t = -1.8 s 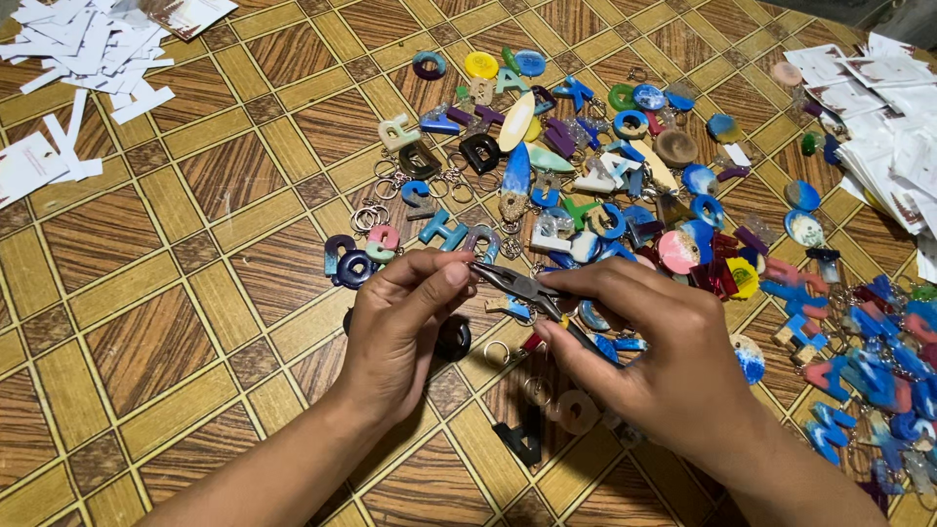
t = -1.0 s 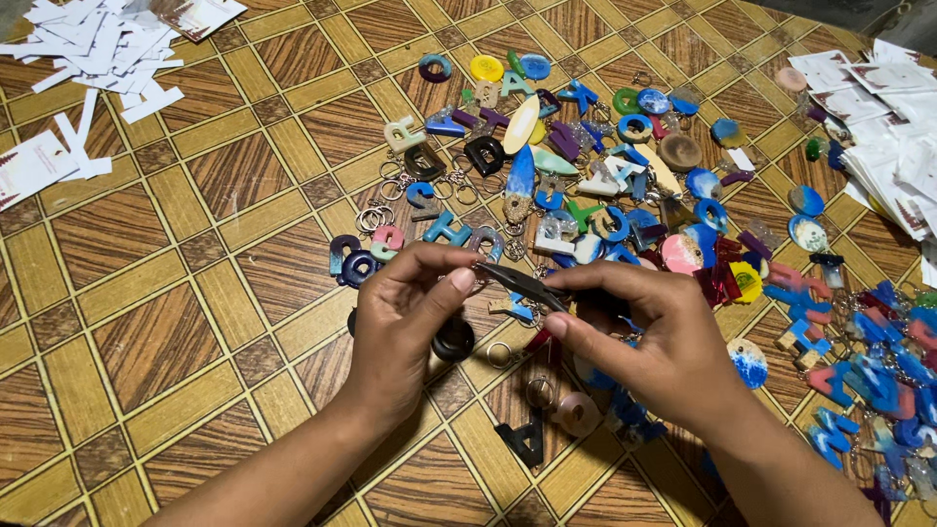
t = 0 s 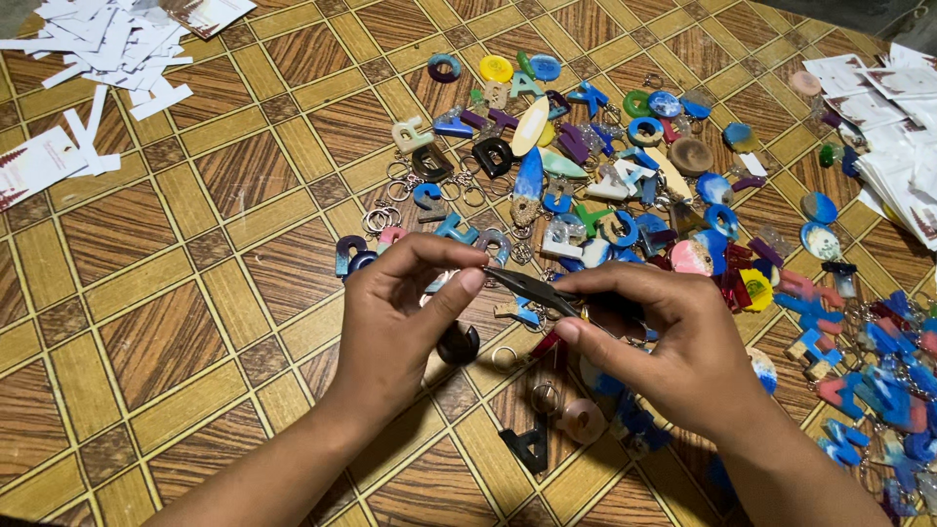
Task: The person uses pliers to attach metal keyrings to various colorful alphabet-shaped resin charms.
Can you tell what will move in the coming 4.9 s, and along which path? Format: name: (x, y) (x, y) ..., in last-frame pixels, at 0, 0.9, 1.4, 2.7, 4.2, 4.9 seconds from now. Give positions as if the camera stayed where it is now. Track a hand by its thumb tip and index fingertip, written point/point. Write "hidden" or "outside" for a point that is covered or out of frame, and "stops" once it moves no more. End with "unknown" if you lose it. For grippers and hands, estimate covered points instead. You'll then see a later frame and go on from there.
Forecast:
needle-nose pliers: (542, 294) (550, 265) (625, 339) (842, 334) (762, 333) (774, 382)
small metal keyring: (485, 268) (467, 249) (437, 263) (474, 287) (485, 301) (477, 303)
left hand: (479, 278)/(478, 264) (439, 250)/(447, 236) (420, 268)/(424, 257) (466, 279)/(471, 273) (478, 295)/(483, 287) (471, 297)/(476, 290)
right hand: (560, 328)/(555, 296) (573, 303)/(570, 265) (627, 362)/(624, 329) (814, 372)/(843, 328) (767, 353)/(768, 332) (789, 406)/(773, 384)

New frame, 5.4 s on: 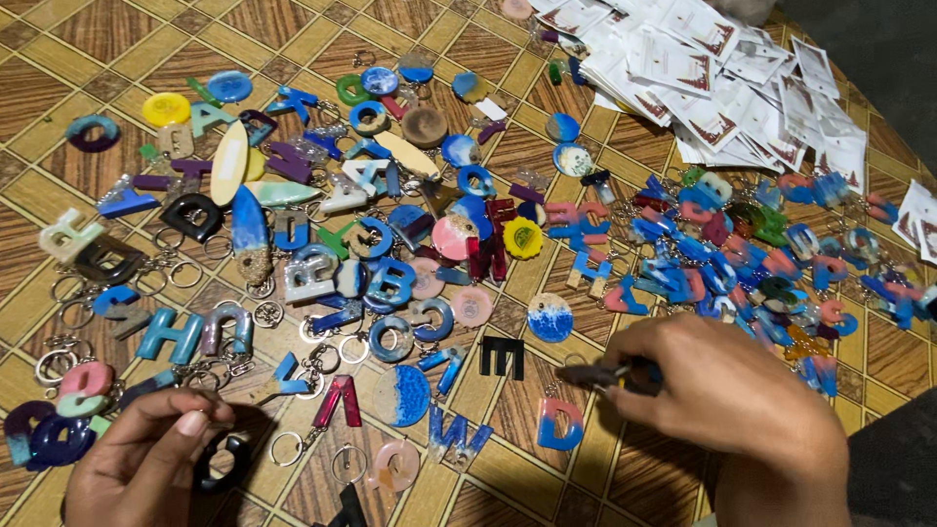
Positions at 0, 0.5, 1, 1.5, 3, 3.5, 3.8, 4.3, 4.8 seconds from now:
needle-nose pliers: (603, 376) (595, 347) (527, 434) (493, 388) (524, 255) (470, 304) (430, 269) (410, 256) (332, 309)
small metal keyring: (214, 416) (217, 416) (227, 416) (228, 418) (231, 419) (235, 412) (239, 412) (230, 409) (163, 407)
pink and blue letter D charm: (559, 425) (541, 378) (538, 380) (538, 380) (538, 380) (538, 380) (538, 380) (538, 380) hidden
yellow bottle-cap charm: (523, 237) (523, 237) (523, 237) (523, 237) (507, 296) hidden hidden hidden (503, 303)
left hand: (199, 418)/(202, 406) (204, 421)/(208, 409) (212, 421)/(217, 406) (217, 420)/(222, 407) (219, 419)/(227, 409) (225, 415)/(233, 405) (232, 416)/(236, 406) (221, 414)/(226, 406) (142, 416)/(153, 397)
right hand: (620, 394)/(620, 399) (610, 366)/(613, 358) (541, 446)/(540, 446) (498, 405)/(499, 381) (519, 283)/(522, 237) (467, 328)/(460, 284) (425, 289)/(416, 244) (409, 276)/(399, 234) (339, 338)/(332, 304)

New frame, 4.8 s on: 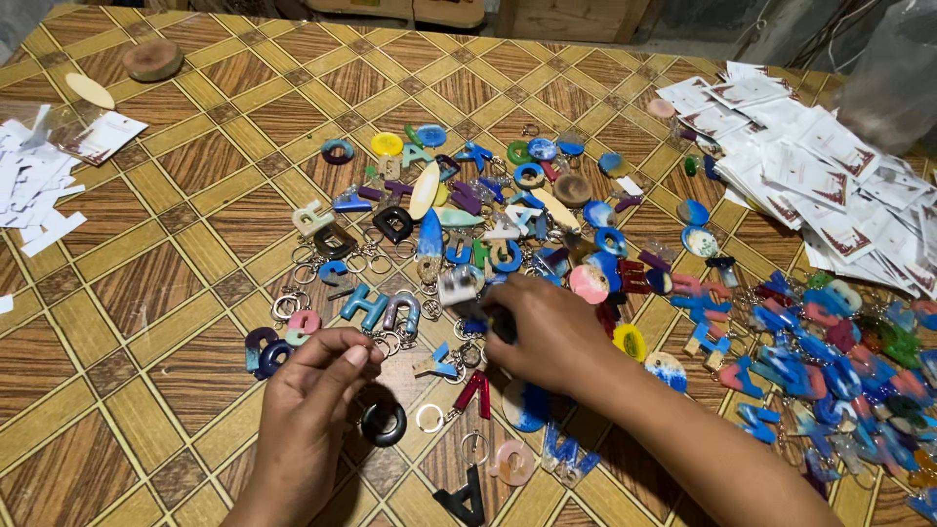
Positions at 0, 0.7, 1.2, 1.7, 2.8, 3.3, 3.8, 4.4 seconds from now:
needle-nose pliers: (489, 313) (449, 334) (399, 379) (405, 400) (364, 360) (332, 417) (342, 327) (397, 328)
small metal keyring: (372, 351) (275, 315) (262, 312) (250, 312) (201, 317) (197, 318) (195, 319) (214, 317)
silvery blue letter U charm: (403, 312) (403, 312) (403, 312) (403, 312) (343, 337) (330, 341) (350, 343) (375, 347)
left hand: (361, 353)/(366, 342) (258, 320)/(265, 309) (243, 318)/(251, 303) (233, 315)/(243, 305) (179, 308)/(188, 299) (171, 310)/(180, 296) (169, 307)/(187, 291) (189, 306)/(204, 293)
right hand: (493, 338)/(487, 310) (444, 350)/(437, 310) (399, 396)/(401, 366) (411, 417)/(410, 384) (364, 378)/(374, 350) (338, 434)/(341, 408) (341, 347)/(346, 317) (398, 342)/(411, 325)

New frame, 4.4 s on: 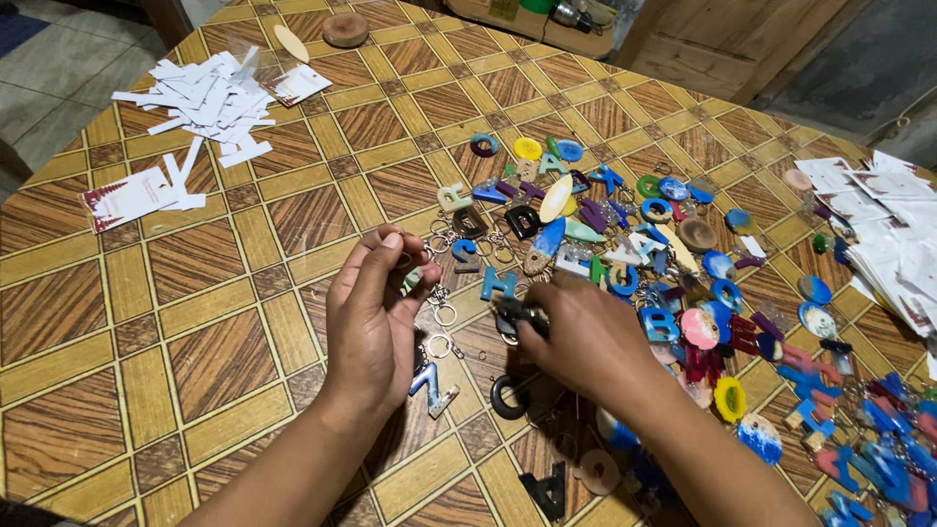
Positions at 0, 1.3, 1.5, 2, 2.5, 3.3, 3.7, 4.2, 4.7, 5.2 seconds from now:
needle-nose pliers: (521, 315) (520, 268) (531, 254) (497, 226) (537, 224) (554, 233) (545, 221) (520, 225) (509, 224) (550, 238)
black letter D charm: (523, 221) (523, 221) (523, 221) (523, 221) (523, 221) (524, 228) (485, 234) (485, 234) (484, 218) (521, 232)
dark brown letter charm: (468, 222) (499, 264) (508, 270) stops
left hand: (392, 241)/(399, 234) (410, 248)/(416, 240) (409, 248)/(415, 241) (401, 244)/(410, 239) (403, 244)/(410, 241) (411, 247)/(416, 243) stops
right hand: (523, 327)/(531, 316) (520, 274)/(525, 269) (527, 262)/(533, 260) (499, 237)/(497, 223) (530, 240)/(527, 224) (547, 246)/(548, 229) (555, 233)/(546, 217) (523, 238)/(520, 227) (505, 234)/(507, 219) (545, 247)/(548, 235)

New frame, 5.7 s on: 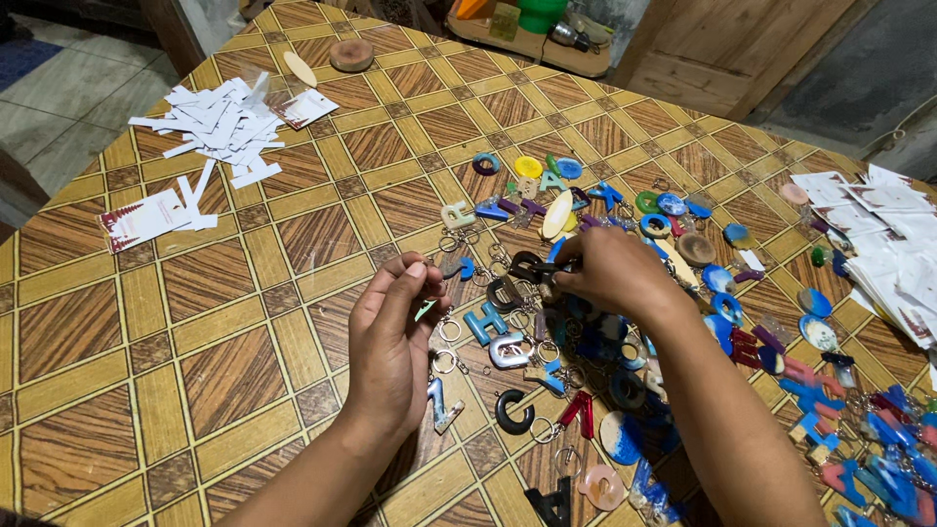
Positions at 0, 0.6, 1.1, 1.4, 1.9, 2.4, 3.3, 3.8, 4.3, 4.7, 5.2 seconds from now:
needle-nose pliers: (553, 268) (521, 254) (522, 253) (536, 247) (560, 242) (503, 242) (573, 242) (565, 248) (558, 249) (550, 249) (577, 249)
left hand: (416, 270)/(422, 262) (417, 270)/(422, 264) (417, 269)/(425, 263) (419, 274)/(423, 265) (420, 275)/(424, 266) (420, 272)/(424, 267) (421, 275)/(426, 269) (422, 276)/(426, 267) (424, 276)/(428, 269) (423, 276)/(430, 270) (433, 280)/(439, 273)
right hand: (555, 280)/(558, 268) (526, 270)/(523, 254) (529, 269)/(522, 255) (541, 262)/(535, 244) (565, 257)/(559, 240) (504, 256)/(501, 231) (576, 252)/(575, 243) (566, 259)/(568, 241) (559, 259)/(559, 242) (553, 260)/(552, 244) (571, 265)/(574, 238)

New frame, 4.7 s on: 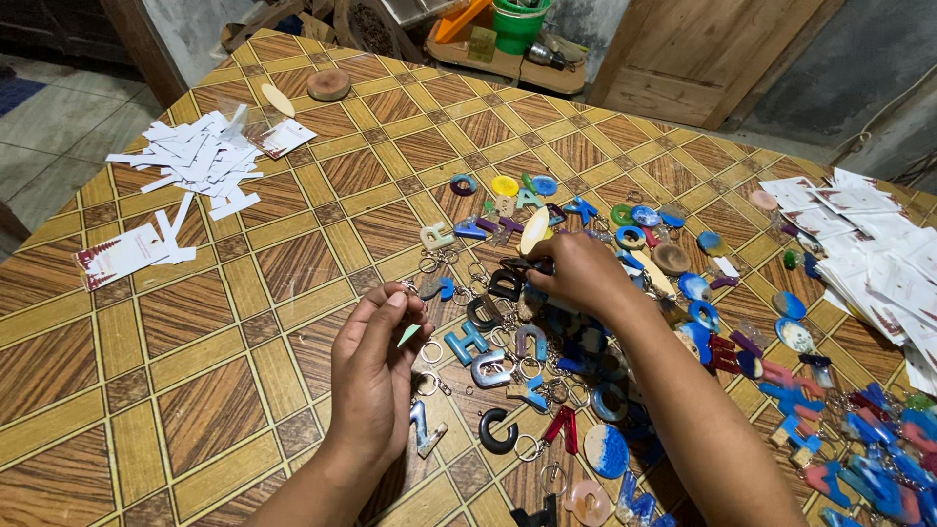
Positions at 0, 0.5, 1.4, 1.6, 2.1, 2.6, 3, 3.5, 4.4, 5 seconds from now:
needle-nose pliers: (527, 265) (551, 264) (524, 271) (536, 263) (570, 331) (591, 392) (607, 418) (613, 460) (634, 498) outside
small metal keyring: (408, 296) (416, 301) (424, 306) (426, 307) (494, 343) (528, 371) (533, 410) (546, 435) (571, 485) (583, 492)
left hand: (397, 300)/(403, 293) (406, 303)/(412, 296) (412, 306)/(420, 299) (414, 308)/(420, 300) (488, 345)/(487, 342) (513, 375)/(520, 365) (530, 411)/(522, 409) (484, 493)/(483, 480) (576, 484)/(577, 469) (577, 489)/(573, 478)
right hand: (530, 275)/(528, 260) (547, 280)/(549, 253) (523, 278)/(527, 260) (534, 274)/(538, 258) (584, 349)/(568, 327) (620, 409)/(597, 384) (631, 436)/(605, 408) (642, 477)/(612, 452) (647, 518)/(644, 489) outside/(650, 511)

